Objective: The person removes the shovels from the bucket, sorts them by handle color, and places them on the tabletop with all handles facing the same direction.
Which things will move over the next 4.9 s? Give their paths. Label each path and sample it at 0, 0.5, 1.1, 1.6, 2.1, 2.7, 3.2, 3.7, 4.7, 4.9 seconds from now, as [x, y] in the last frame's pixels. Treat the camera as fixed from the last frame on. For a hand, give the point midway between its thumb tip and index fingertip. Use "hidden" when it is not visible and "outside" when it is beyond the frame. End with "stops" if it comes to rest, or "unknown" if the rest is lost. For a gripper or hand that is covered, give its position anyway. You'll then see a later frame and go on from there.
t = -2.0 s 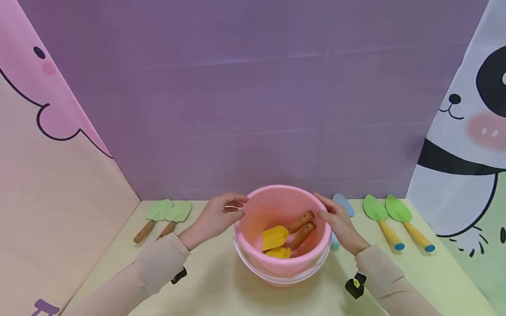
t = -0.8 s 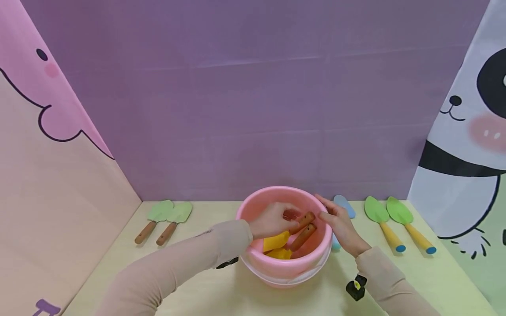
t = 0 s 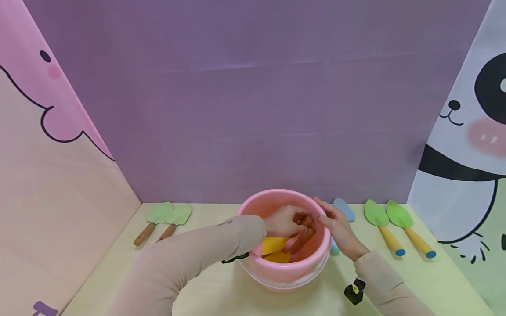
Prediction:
yellow shovel with wooden handle: [285, 240] [285, 242] [282, 239] [274, 230] [273, 227] [276, 230] [274, 229] [274, 230] [273, 228] [272, 226]
left hand: [301, 224] [302, 223] [294, 221] [280, 213] [277, 208] [275, 208] [275, 209] [270, 216] [272, 219] [266, 217]

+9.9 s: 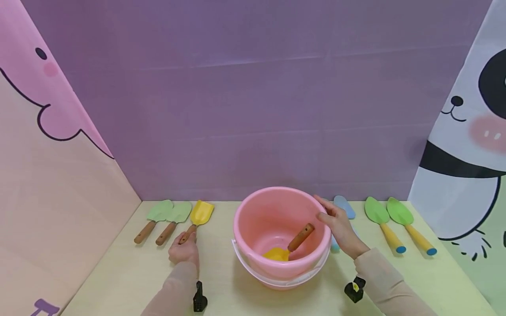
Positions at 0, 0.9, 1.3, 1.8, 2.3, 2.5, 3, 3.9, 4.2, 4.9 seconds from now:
left hand: [186, 229] [183, 230] [184, 231] [183, 232] [183, 232] [181, 233] [179, 223] [226, 186] [253, 202] [290, 231]

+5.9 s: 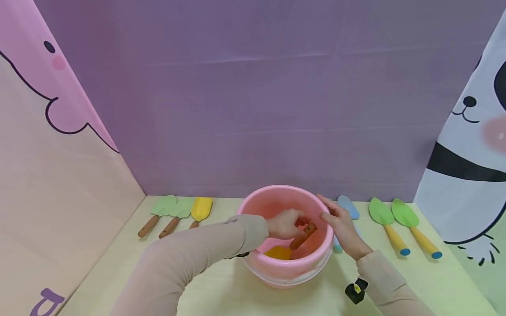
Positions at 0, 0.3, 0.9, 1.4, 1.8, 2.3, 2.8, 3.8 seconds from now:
yellow shovel with wooden handle: [290, 248] [292, 251] [292, 255] [290, 253] [278, 241] [273, 234] [270, 232] [265, 232]
left hand: [303, 228] [307, 232] [310, 240] [307, 239] [286, 223] [274, 212] [265, 211] [259, 224]

